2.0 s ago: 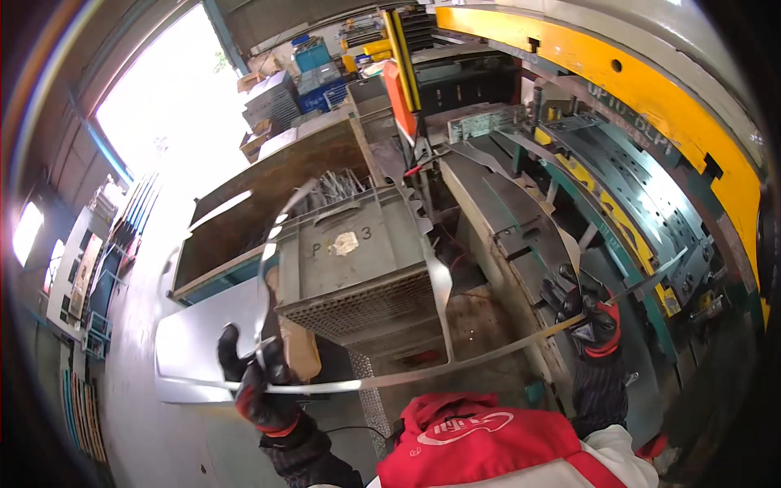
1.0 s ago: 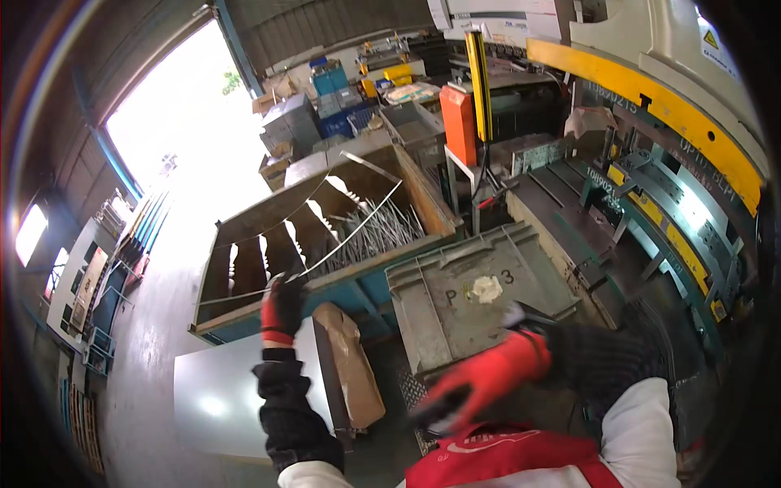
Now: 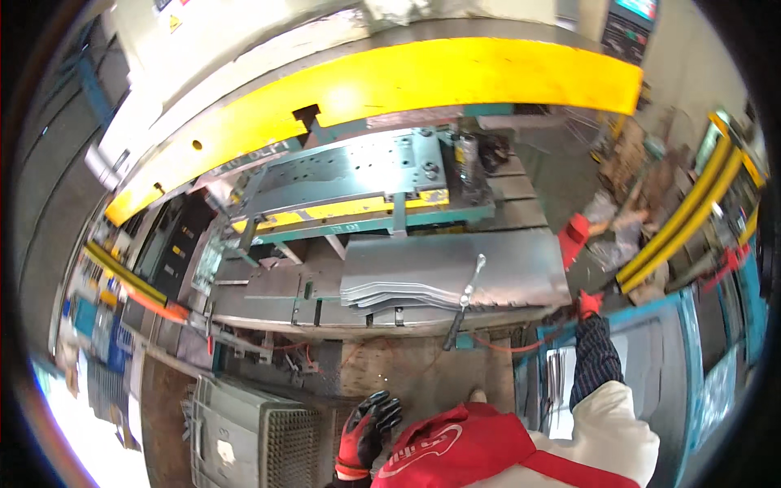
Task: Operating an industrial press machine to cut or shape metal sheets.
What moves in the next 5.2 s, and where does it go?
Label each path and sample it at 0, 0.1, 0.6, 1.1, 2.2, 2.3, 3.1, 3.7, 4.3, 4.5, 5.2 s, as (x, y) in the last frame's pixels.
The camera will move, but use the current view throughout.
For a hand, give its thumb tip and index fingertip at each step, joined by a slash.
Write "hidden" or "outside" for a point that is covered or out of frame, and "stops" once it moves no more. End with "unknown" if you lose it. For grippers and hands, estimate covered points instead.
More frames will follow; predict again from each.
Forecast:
orange air blow gun with hose: hidden (558, 303) (553, 304) (553, 350) (407, 199) (431, 191) (556, 328) (568, 302) (568, 293) stops
left hand: (371, 413)/(379, 397) (385, 403)/(395, 388) (496, 346)/(483, 310) (498, 371)/(513, 339) (427, 203)/(435, 207) (454, 213)/(453, 214) (520, 367)/(526, 328) (424, 354)/(418, 344) (390, 312)/(395, 311) (389, 284)/(395, 280) (424, 353)/(422, 343)
right hand: (575, 296)/(589, 285) (562, 279)/(578, 273) (563, 279)/(557, 284) (571, 304)/(565, 310) (547, 282)/(532, 277) (551, 294)/(537, 287) (545, 337)/(558, 328) (558, 303)/(567, 301) (520, 315)/(523, 306) (513, 317)/(521, 306) (511, 344)/(503, 340)

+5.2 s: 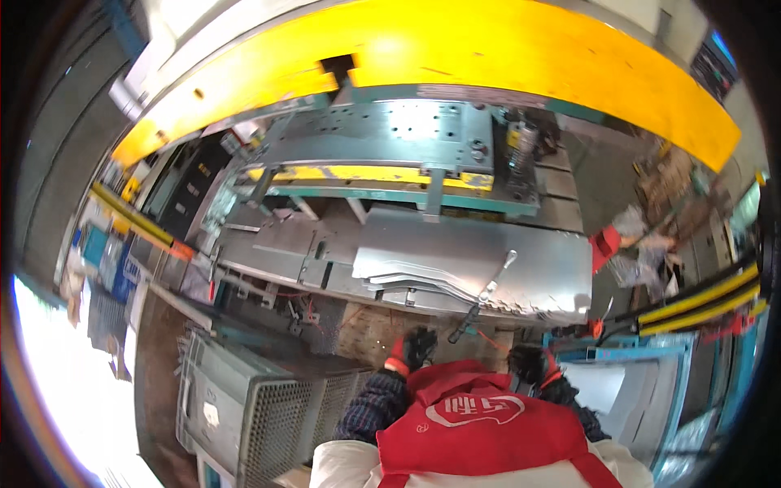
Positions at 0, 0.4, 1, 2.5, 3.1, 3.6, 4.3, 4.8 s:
left hand: (431, 346)/(431, 334) (393, 424)/(399, 421) (405, 466)/(394, 462) (384, 483)/(389, 480) outside outside outside outside
right hand: (521, 359)/(514, 351) (484, 340)/(475, 344) (467, 302)/(462, 309) (475, 383)/(475, 380) (417, 378)/(420, 381) (333, 474)/(324, 464) outside outside

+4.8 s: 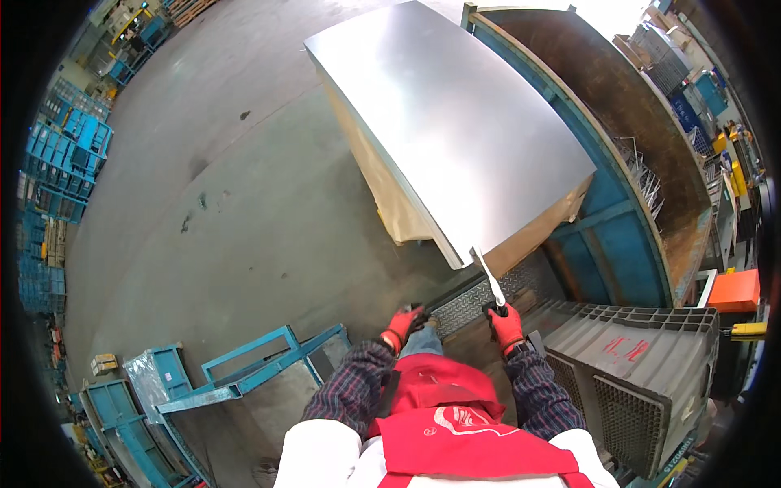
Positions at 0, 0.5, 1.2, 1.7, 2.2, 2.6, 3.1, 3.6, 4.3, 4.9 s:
long metal tongs: (491, 281) (503, 310) (498, 267) hidden hidden hidden hidden hidden hidden hidden
large steel sheet: (449, 126) (448, 122) (440, 118) (461, 116) (543, 247) (563, 313) (550, 293) (580, 305) (634, 401) (645, 427)
left hand: (418, 308)/(423, 307) (464, 212)/(476, 216) (458, 213)/(466, 214) (481, 233)/(494, 227) (420, 263)/(437, 256) (353, 228)/(368, 222) (345, 211)/(351, 207) (402, 172)/(412, 163) (658, 346)/(661, 333) (590, 477)/(597, 463)
right hand: (488, 312)/(491, 311) (509, 339)/(513, 330) (520, 223)/(505, 226) (544, 205)/(536, 208) (670, 418)/(672, 399) (657, 482)/(666, 466) (650, 452)/(643, 454) outside/(634, 486) unknown

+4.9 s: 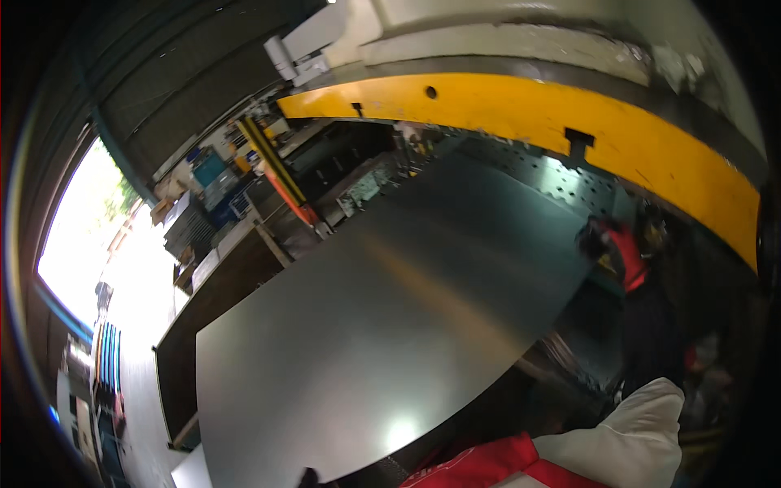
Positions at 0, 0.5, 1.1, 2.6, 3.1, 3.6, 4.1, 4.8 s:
long metal tongs: hidden (620, 386) (620, 386) (620, 386) (620, 386) (620, 386) (621, 381) (626, 251)
large steel sheet: (384, 311) (418, 321) (417, 321) (437, 314) (441, 316) (429, 326) (435, 303) (439, 311)
left hand: (324, 477)/(314, 474) outside outside outside/(313, 487) outside/(313, 479) outside outside outside
right hand: (600, 231)/(590, 230) (487, 405)/(478, 398) (543, 370)/(539, 362) (545, 357)/(544, 351) (549, 356)/(546, 352) (544, 350)/(538, 344) (609, 401)/(620, 399) (623, 280)/(620, 281)

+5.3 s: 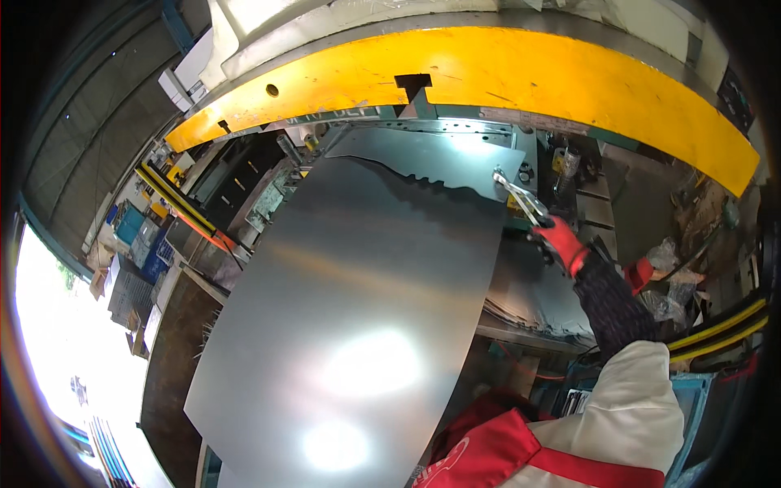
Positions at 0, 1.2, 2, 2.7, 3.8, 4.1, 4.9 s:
long metal tongs: (522, 201) (580, 246) (696, 383) (655, 277) (509, 249) (515, 269) (506, 274)
large steel sheet: (354, 311) (344, 331) (350, 315) (351, 300) (355, 331) (361, 310) (361, 300)
stamped metal blank with wavy edge: (430, 161) (488, 221) (621, 372) (559, 297) stops
left hand: outside outside (252, 482)/(242, 470) outside (274, 481)/(280, 470) (306, 461)/(314, 449) (307, 433)/(320, 421)
right hand: (535, 225)/(533, 228) (567, 296)/(557, 288) (656, 452)/(662, 427) (635, 299)/(637, 298) (487, 291)/(484, 289) (503, 306)/(497, 303) (484, 313)/(488, 308)

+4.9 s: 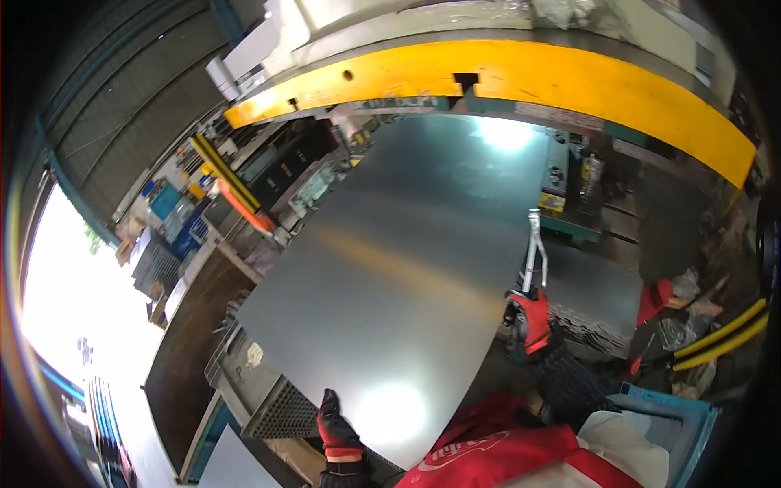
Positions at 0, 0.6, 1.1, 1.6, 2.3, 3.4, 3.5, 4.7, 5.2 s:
long metal tongs: (535, 255) (532, 258) (534, 259) (537, 249) (552, 205) (600, 252) (590, 248) (684, 366) (665, 282)
large steel sheet: (403, 268) (399, 266) (395, 285) (393, 286) (392, 298) (393, 304) (382, 308) (395, 294) (397, 281)
stamped metal blank with wavy edge: hidden hidden hidden (463, 147) (463, 147) (517, 201) (508, 201) (615, 370) (601, 283)
left hand: (328, 393)/(344, 385) (329, 396)/(343, 388) (333, 405)/(336, 391) (335, 400)/(343, 388) (315, 428)/(330, 431) (296, 455)/(297, 445) (303, 443)/(305, 431) (305, 426)/(314, 414) (305, 436)/(302, 421)
right hand: (512, 295)/(516, 292) (509, 298)/(511, 295) (513, 297)/(514, 294) (523, 282)/(522, 276) (552, 239)/(559, 237) (564, 262)/(562, 258) (573, 262)/(568, 257) (657, 430)/(655, 421) (652, 307)/(646, 302)

